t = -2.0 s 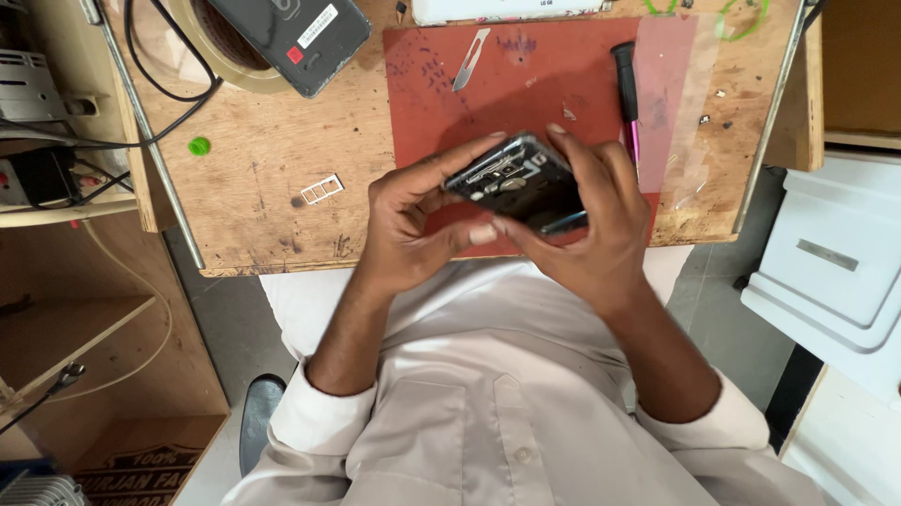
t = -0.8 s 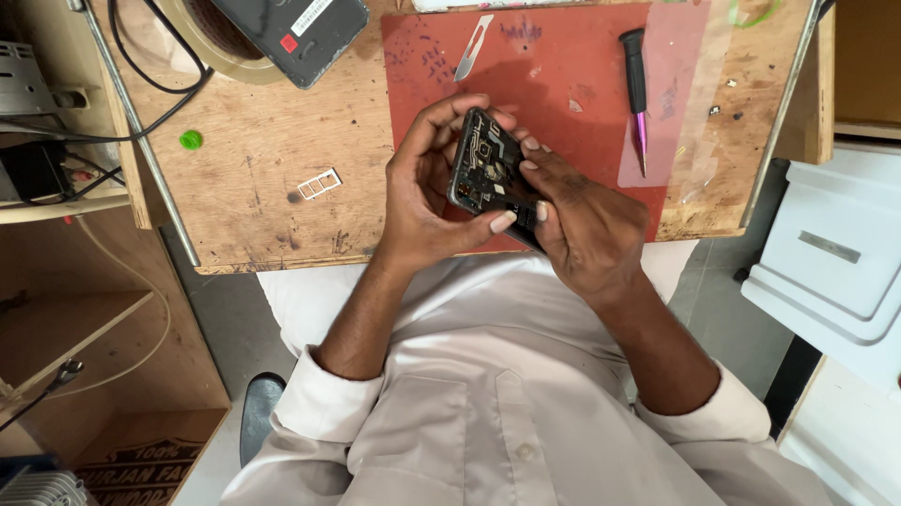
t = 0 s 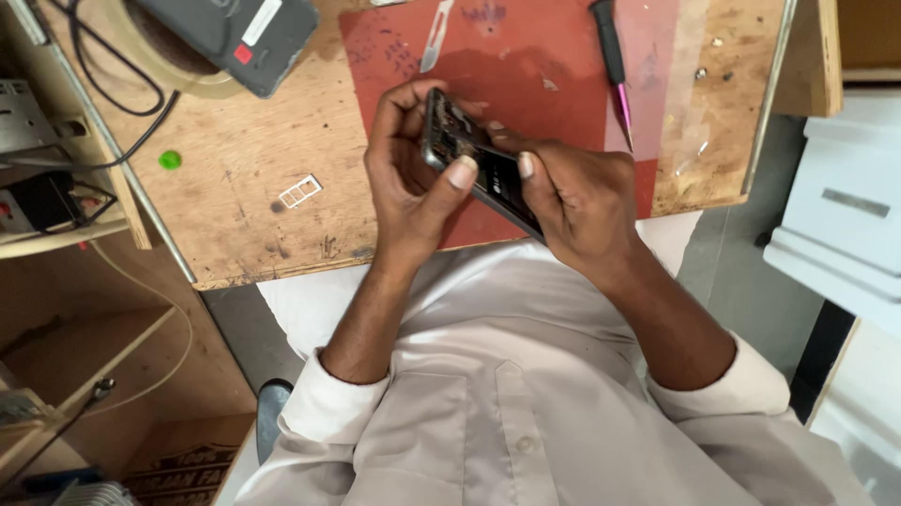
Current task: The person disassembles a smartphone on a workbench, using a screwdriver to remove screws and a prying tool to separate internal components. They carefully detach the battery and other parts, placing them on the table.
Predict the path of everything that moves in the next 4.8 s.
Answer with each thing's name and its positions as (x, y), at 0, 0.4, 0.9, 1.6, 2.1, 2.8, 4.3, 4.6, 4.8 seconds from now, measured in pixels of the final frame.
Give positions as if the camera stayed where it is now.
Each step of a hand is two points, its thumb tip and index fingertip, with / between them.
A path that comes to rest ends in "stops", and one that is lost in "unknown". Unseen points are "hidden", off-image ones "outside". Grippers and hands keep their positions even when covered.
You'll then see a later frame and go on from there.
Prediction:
opened black smartphone: (486, 169) (487, 169) (485, 169) (469, 165) (459, 168) (454, 171) (437, 169) stops
black inner phone cover plate: (456, 141) (455, 140) (453, 140) (456, 149) (449, 151) (444, 156) (429, 122) (436, 137) (436, 139)
left hand: (471, 163)/(442, 97) (470, 161)/(443, 94) (468, 160)/(444, 93) (427, 173)/(448, 73) (422, 158)/(450, 77) (454, 174)/(449, 92) (377, 120)/(461, 115) (446, 157)/(467, 120) (450, 163)/(464, 120)
right hand: (520, 152)/(509, 140) (522, 152)/(514, 152) (520, 152)/(521, 165) (471, 227)/(490, 179) (496, 191)/(508, 161) (481, 246)/(495, 172) (469, 122)/(468, 132) (452, 223)/(466, 211) (489, 170)/(494, 158)

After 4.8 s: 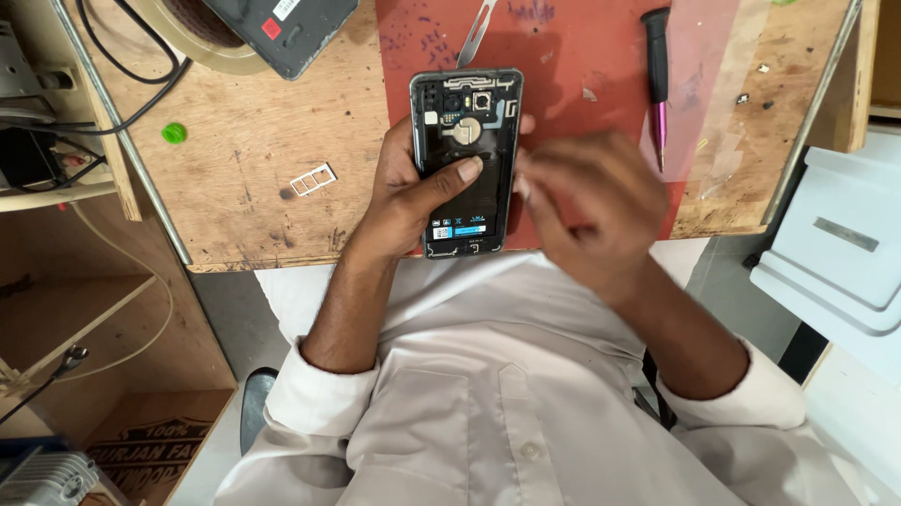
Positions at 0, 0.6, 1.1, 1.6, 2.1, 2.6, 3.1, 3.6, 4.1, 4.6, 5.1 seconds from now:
opened black smartphone: (466, 163) (472, 163) (471, 164) (472, 163) (472, 163) (473, 164) (480, 165) (482, 167) (482, 165) (480, 167) (445, 164)
black and purple screwdriver: (657, 89) (657, 89) (657, 89) (657, 89) (657, 89) (657, 89) (657, 89) (657, 89) (657, 89) (657, 89) (650, 63)
black inner phone cover plate: (466, 134) (472, 138) (471, 139) (473, 139) (475, 138) (476, 138) (483, 140) (485, 142) (485, 143) (482, 143) (425, 155)
small grey flex cable: (497, 118) (499, 127) (502, 126) (505, 126) (503, 126) (506, 121) (508, 125) (517, 134) (521, 154) (581, 99) (625, 102)
left hand: (479, 161)/(497, 115) (485, 171)/(489, 121) (483, 175)/(485, 128) (483, 174)/(482, 127) (487, 173)/(488, 122) (491, 172)/(491, 122) (496, 179)/(496, 125) (491, 177)/(491, 123) (491, 178)/(493, 127) (486, 173)/(485, 101) (427, 176)/(375, 96)
right hand: (518, 171)/(527, 160) (507, 124)/(516, 106) (510, 132)/(529, 102) (514, 132)/(529, 113) (513, 111)/(530, 103) (522, 114)/(532, 95) (532, 120)/(532, 119) (528, 124)/(545, 119) (524, 155)/(535, 150) (603, 100)/(603, 99) (666, 106)/(687, 111)

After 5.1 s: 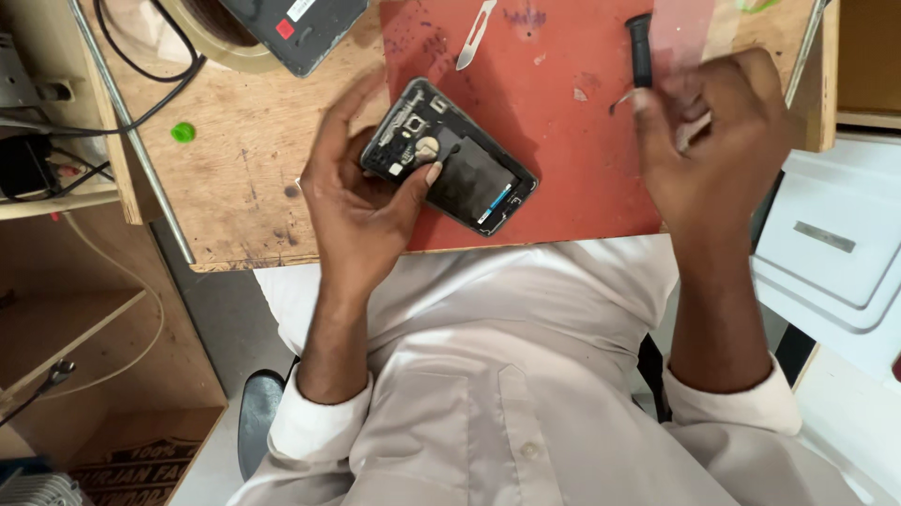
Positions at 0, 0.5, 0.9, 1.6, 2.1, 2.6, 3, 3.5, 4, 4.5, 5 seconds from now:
opened black smartphone: (450, 157) (517, 173) (500, 186) (488, 195) (490, 193) (504, 186) (502, 187) (500, 194) (503, 192) (505, 192) (532, 189)
black and purple screwdriver: (642, 63) (721, 65) (553, 115) (454, 181) (473, 213) (487, 207) (520, 232) (538, 211) (510, 220) (506, 228) (709, 56)
black inner phone cover plate: (431, 149) (489, 167) (486, 180) (475, 187) (475, 181) (486, 179) (484, 180) (489, 184) (489, 183) (491, 184) (507, 184)
small grey flex cable: (619, 101) hidden hidden hidden hidden hidden hidden hidden hidden hidden (668, 4)
left hand: (432, 169)/(385, 91) (483, 190)/(439, 129) (465, 155)/(460, 129) (467, 149)/(456, 135) (455, 143)/(455, 127) (445, 142)/(451, 124) (447, 139)/(459, 123) (465, 161)/(467, 140) (466, 164)/(467, 143) (470, 166)/(471, 136) (458, 153)/(472, 137)
right hand: (658, 105)/(677, 109) (675, 103)/(828, 42) (517, 134)/(627, 52) (475, 165)/(519, 138) (474, 162)/(493, 130) (498, 148)/(491, 129) (488, 158)/(497, 126) (488, 144)/(498, 107) (494, 161)/(504, 122) (494, 163)/(492, 137) (688, 34)/outside

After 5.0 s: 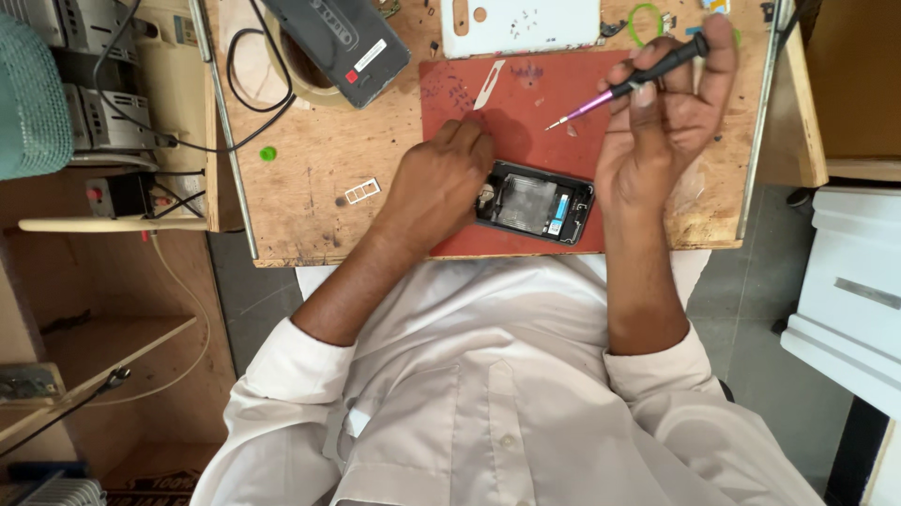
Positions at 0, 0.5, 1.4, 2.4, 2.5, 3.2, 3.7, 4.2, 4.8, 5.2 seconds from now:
opened black smartphone: (527, 201) (528, 196) (528, 196) (523, 197) (523, 196) (507, 197) (510, 202) (510, 201) (506, 207) (505, 208)
black and purple screwdriver: (629, 84) (642, 77) (659, 106) (618, 104) (641, 87) (565, 153) (567, 147) stops
black inner phone cover plate: (507, 197) (507, 193) (507, 193) (501, 194) (502, 194) (483, 193) (488, 176) (480, 190) (471, 189) (469, 188)
small grey flex cable: (629, 69) (649, 66) (467, 145) (478, 142) stops
left hand: (469, 172)/(480, 159) (522, 12)/outside (450, 145)/(471, 125) (470, 223)/(477, 158) (472, 221)/(475, 158) (454, 229)/(452, 152) (469, 204)/(452, 136) (448, 224)/(448, 152) (439, 220)/(447, 149) (435, 215)/(446, 142)
right hand: (636, 84)/(710, 27) (653, 74)/(723, 20) (620, 87)/(627, 60) (615, 113)/(620, 47) (621, 96)/(643, 37) (550, 193)/(537, 135) (553, 193)/(537, 130) stops

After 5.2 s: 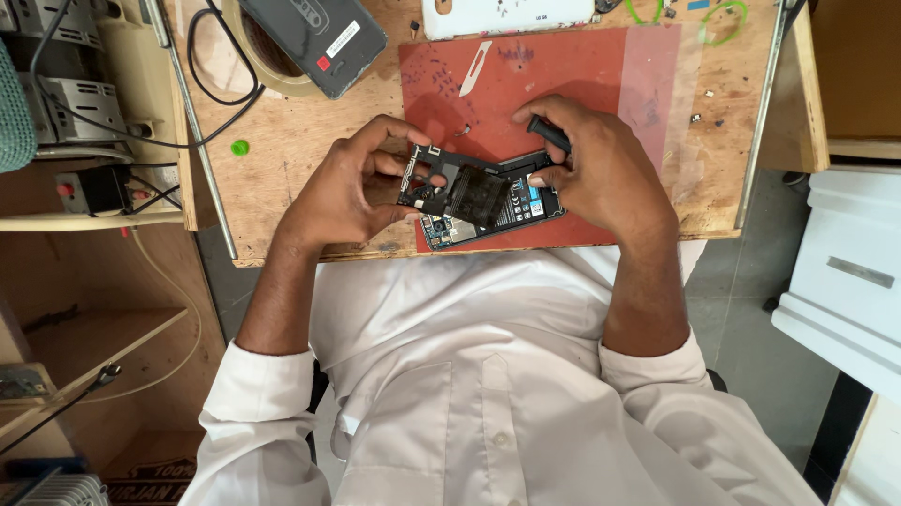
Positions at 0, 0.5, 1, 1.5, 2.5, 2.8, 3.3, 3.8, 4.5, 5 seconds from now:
opened black smartphone: (493, 205) (486, 203) (474, 206) (463, 208) (479, 198) (477, 198) stops
black and purple screwdriver: (549, 135) (553, 148) (575, 138) (596, 128) (553, 152) (535, 164) (621, 97) (604, 126) (607, 111) (600, 130)
black inner phone cover plate: (453, 187) (465, 208) (454, 213) (451, 214) (459, 202) (456, 201) (452, 204) (469, 213) (449, 220) (448, 220)
left hand: (419, 217)/(425, 140) (445, 270)/(421, 189) (453, 254)/(442, 180) (451, 252)/(442, 179) (446, 239)/(444, 189) (443, 234)/(436, 181) (436, 244)/(432, 189) (481, 238)/(472, 179) (484, 240)/(455, 200) (476, 242)/(458, 194)
right hand: (537, 185)/(525, 119) (532, 183)/(525, 136) (529, 166)/(537, 164) (527, 177)/(527, 175) (545, 169)/(531, 151) (535, 176)/(526, 155) (522, 172)/(525, 161) (526, 181)/(532, 176) (523, 168)/(529, 166) (522, 174)/(513, 164)

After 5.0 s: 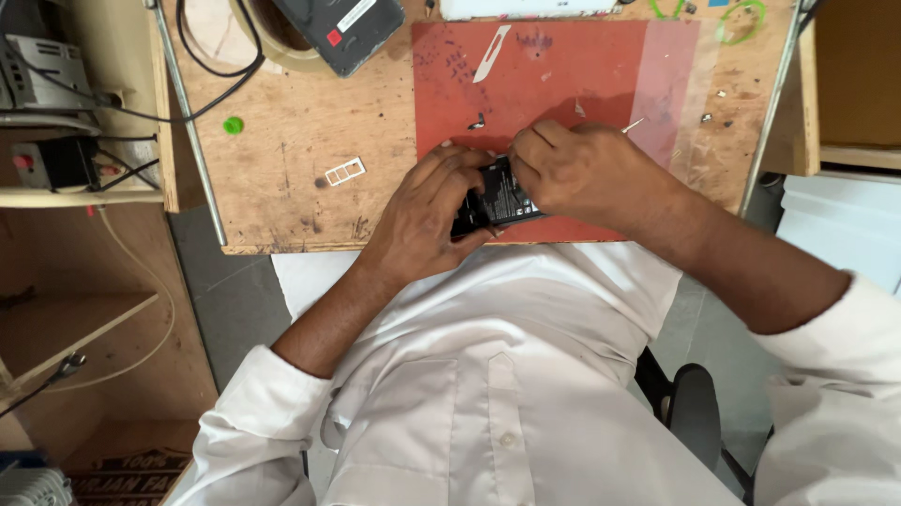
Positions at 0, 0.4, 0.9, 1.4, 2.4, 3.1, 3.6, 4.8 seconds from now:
opened black smartphone: (496, 197) (506, 193) (502, 191) (503, 188) (528, 188) (523, 194) (537, 203) (526, 190)
black inner phone cover plate: (470, 212) (474, 207) (453, 178) (458, 161) (523, 154) hidden hidden (537, 150)
left hand: (492, 236)/(479, 185) (478, 234)/(475, 180) (468, 189)/(457, 147) (467, 173)/(463, 134) (520, 167)/(511, 147) (508, 144)/(512, 148) (512, 168)/(509, 170) (525, 163)/(516, 148)
right hand: (544, 168)/(535, 157) (539, 233)/(535, 140) (534, 222)/(536, 144) (533, 224)/(539, 142) (533, 224)/(543, 142) (533, 223)/(550, 149) (533, 223)/(553, 148) (546, 229)/(556, 137)

